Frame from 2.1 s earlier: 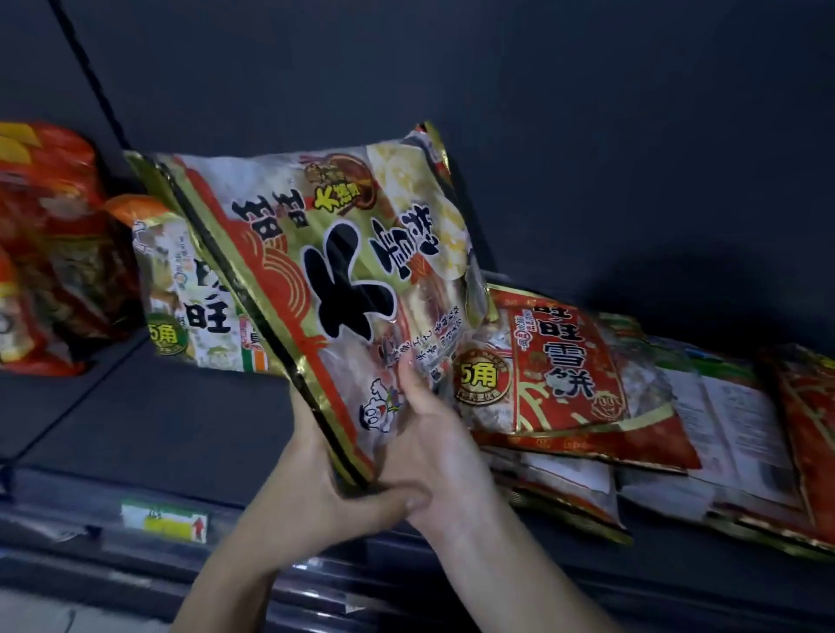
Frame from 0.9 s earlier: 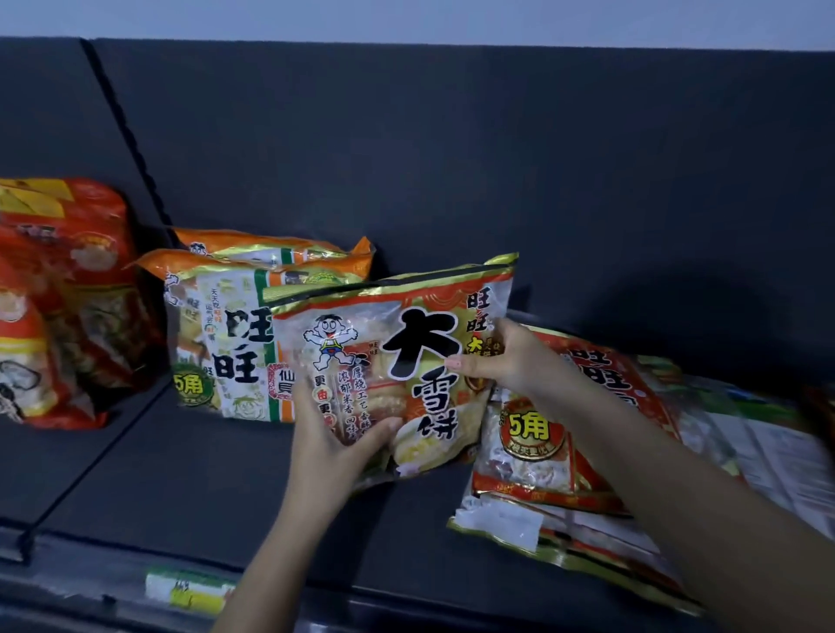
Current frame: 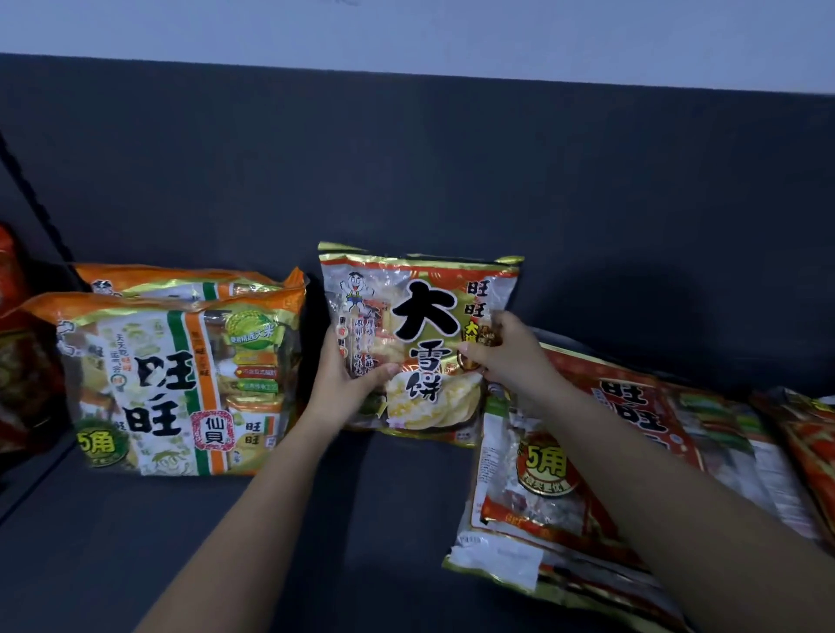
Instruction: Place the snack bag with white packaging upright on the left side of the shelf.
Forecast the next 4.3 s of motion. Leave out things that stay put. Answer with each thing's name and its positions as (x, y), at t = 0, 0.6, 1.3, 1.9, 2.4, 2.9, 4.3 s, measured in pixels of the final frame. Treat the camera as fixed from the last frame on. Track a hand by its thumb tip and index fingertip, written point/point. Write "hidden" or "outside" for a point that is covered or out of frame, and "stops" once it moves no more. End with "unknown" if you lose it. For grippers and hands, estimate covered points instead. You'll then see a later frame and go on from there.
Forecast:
white rice cracker bag: (415, 342) (408, 340) (387, 337) stops
white rice cracker bag: (535, 555) (535, 555) (535, 555) (535, 555) (535, 555) (544, 495) (692, 476)
red rice cracker bag: (613, 450) (613, 450) (623, 458) outside outside outside (755, 394)
left hand: (404, 369)/(358, 318) (395, 371)/(340, 334) (620, 481)/(536, 399) outside/(792, 344) outside (611, 471)/(561, 411) (673, 564)/(685, 417)
right hand: (455, 340)/(473, 321) (454, 335)/(485, 305) (686, 462)/(719, 420) outside outside outside (717, 472)/(684, 407)

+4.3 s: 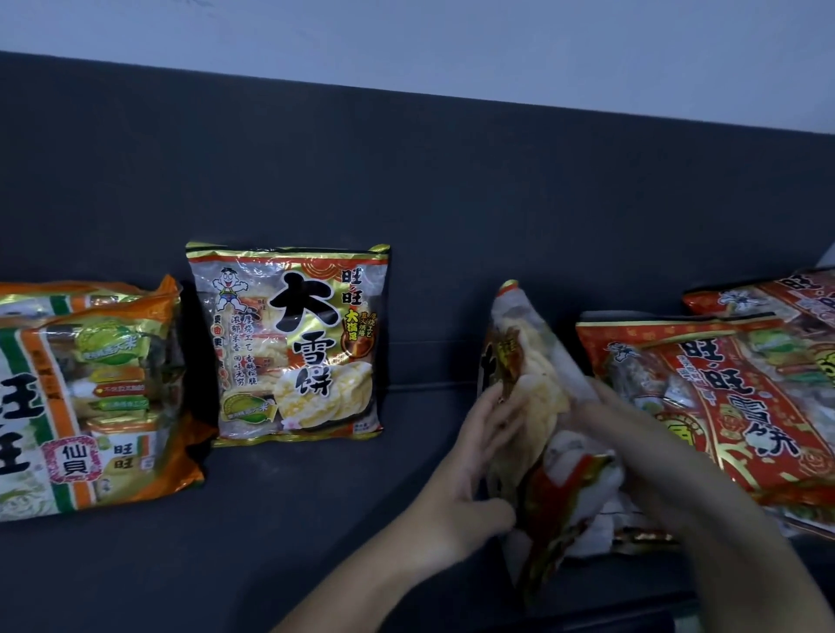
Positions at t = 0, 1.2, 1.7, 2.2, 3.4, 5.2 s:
white rice cracker bag: (541, 437) (333, 365) (291, 363) (313, 357) (369, 294) (369, 294)
white rice cracker bag: (633, 522) (633, 522) (633, 522) (633, 522) (633, 522) (461, 553)
left hand: (520, 514)/(527, 386) (291, 420)/(244, 372) (284, 430)/(231, 401) (296, 431)/(265, 398) (447, 494)/(443, 494) (323, 446)/(358, 442)
right hand: (546, 429)/(533, 378) (372, 429)/(393, 368) (328, 426)/(376, 378) (344, 425)/(379, 390) (447, 424)/(482, 380) (525, 475)/(483, 467)

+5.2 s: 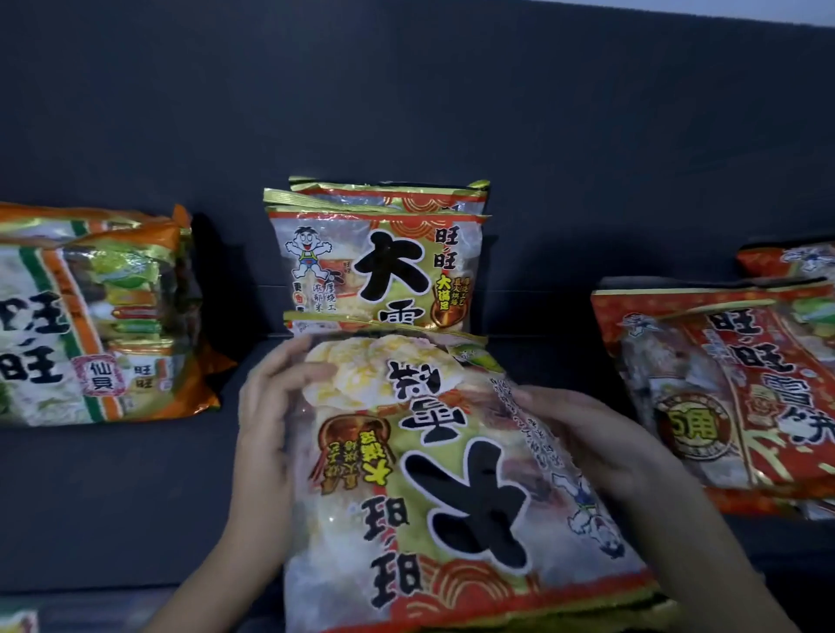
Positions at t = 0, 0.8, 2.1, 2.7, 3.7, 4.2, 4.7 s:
white rice cracker bag: (437, 483) (412, 431) (393, 335) (401, 343) (380, 343) stops
red rice cracker bag: (737, 392) (737, 392) (737, 392) (737, 392) (745, 392) (727, 393) (719, 388)
red rice cracker bag: (768, 506) (768, 506) (768, 506) (768, 506) (768, 506) (759, 502) (708, 510)
left hand: (316, 375)/(342, 369) (321, 395)/(313, 399) (341, 374)/(312, 340) (364, 428)/(321, 384) (555, 479)/(555, 429) (725, 413)/(619, 390) (740, 385)/(700, 396)
right hand: (516, 417)/(479, 410) (491, 321)/(449, 343) (418, 364)/(445, 319) (421, 367)/(451, 330) (711, 464)/(737, 412) outside outside/(829, 415)

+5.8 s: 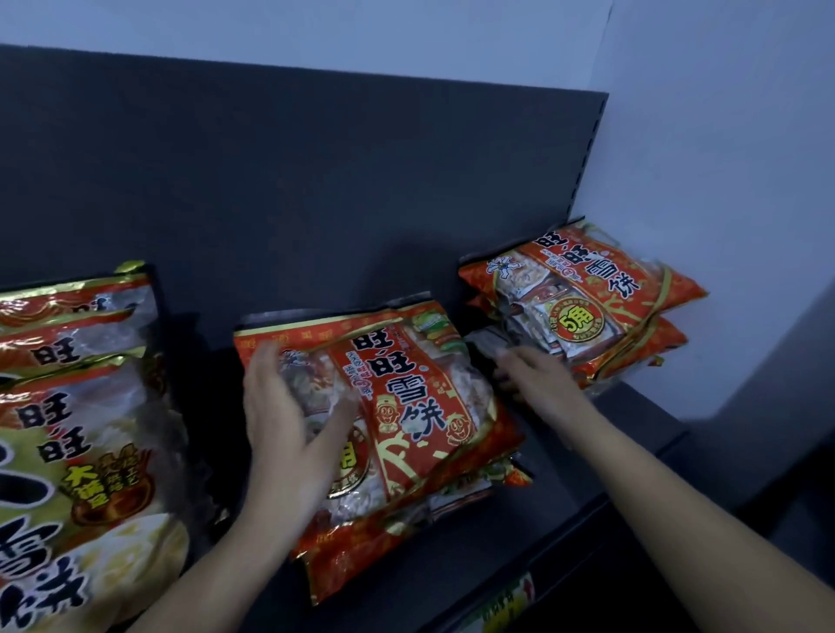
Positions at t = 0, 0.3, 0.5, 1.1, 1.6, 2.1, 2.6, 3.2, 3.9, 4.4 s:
white rice cracker bag: (502, 346) (502, 346) (502, 346) (502, 346) (598, 352) (734, 330) (496, 318) (183, 449) outside outside
red rice cracker bag: (385, 398) (386, 370) stops
red rice cracker bag: (581, 287) (578, 294) (579, 292) (577, 278) (585, 264) (592, 284) (587, 355) stops
left hand: (363, 383)/(294, 335) (526, 355)/(485, 313) (561, 318)/(507, 315) (579, 277)/(568, 312) (589, 259)/(577, 287) (575, 274)/(596, 294) (490, 330)/(488, 335) (188, 505)/(195, 443) outside outside
right hand: (497, 345)/(488, 359) (625, 292)/(643, 290) (610, 306)/(647, 324) (655, 306)/(617, 310) (554, 369)/(551, 372) (685, 310)/(697, 318) (425, 386)/(443, 410) (342, 428)/(365, 340) outside/(119, 520) outside/(142, 564)

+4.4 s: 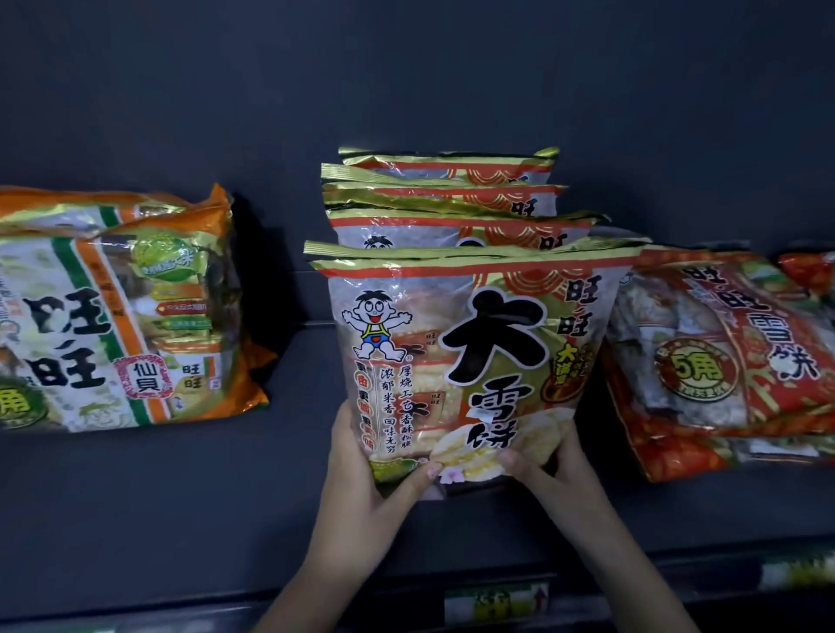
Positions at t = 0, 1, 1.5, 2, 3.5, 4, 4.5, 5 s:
white rice cracker bag: (467, 365) (441, 352) (443, 368) (442, 355) stops
red rice cracker bag: (724, 342) (724, 342) (724, 342) (730, 338) outside outside outside (674, 272)
red rice cracker bag: (718, 453) (718, 453) (718, 453) (718, 453) outside outside outside outside
left hand: (441, 464)/(385, 389) (434, 467)/(383, 398) (408, 463)/(313, 385) (817, 522)/(800, 388) outside outside outside (694, 286)/(636, 256)
right hand: (497, 457)/(523, 392) (500, 455)/(526, 389) (513, 440)/(583, 354) (714, 324)/(736, 256) outside outside outside (809, 219)/(783, 227)

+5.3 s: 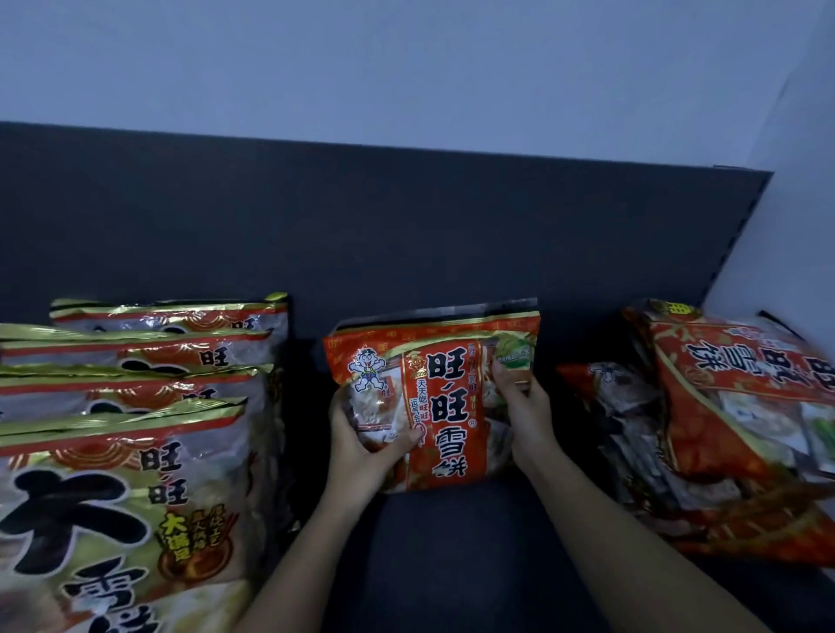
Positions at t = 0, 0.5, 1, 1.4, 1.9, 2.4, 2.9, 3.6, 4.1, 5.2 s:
red rice cracker bag: (437, 402) (433, 394) (432, 393) (419, 397) (404, 387) stops
red rice cracker bag: (750, 385) (750, 385) (750, 385) (750, 385) (774, 389) (755, 383) (763, 375) (635, 391) (466, 418) (453, 430)
left hand: (417, 435)/(363, 384) (445, 415)/(400, 346) (432, 372)/(372, 321) (515, 380)/(495, 331) (734, 435)/(692, 363) (723, 439)/(691, 370) (706, 439)/(664, 364) (548, 299)/(521, 284) (403, 339)/(390, 326) (339, 315)/(351, 327)
right hand: (489, 365)/(487, 365) (447, 379)/(458, 329) (442, 376)/(456, 331) (540, 324)/(555, 290) (810, 404)/outside outside outside (745, 266)/(714, 277) (556, 334)/(546, 339) (484, 317)/(489, 329)

